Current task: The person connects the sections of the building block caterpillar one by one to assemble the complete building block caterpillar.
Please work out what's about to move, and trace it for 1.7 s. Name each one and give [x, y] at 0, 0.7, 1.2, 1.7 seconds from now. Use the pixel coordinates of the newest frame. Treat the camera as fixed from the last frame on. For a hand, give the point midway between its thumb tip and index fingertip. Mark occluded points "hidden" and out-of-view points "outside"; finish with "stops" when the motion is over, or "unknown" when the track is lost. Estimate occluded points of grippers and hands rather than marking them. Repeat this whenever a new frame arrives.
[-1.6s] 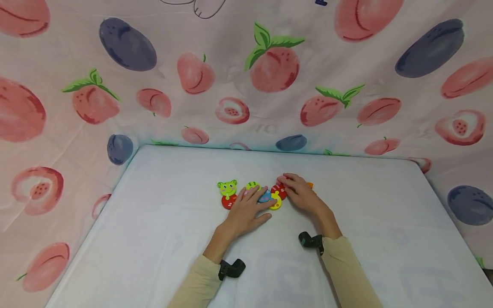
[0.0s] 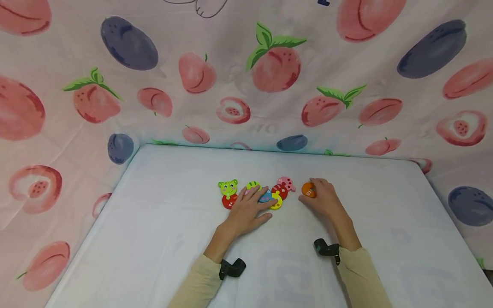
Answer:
orange caterpillar block: [309, 190] [312, 192] [309, 191] [296, 190]
right hand: [306, 188] [308, 188] [305, 190] [295, 188]

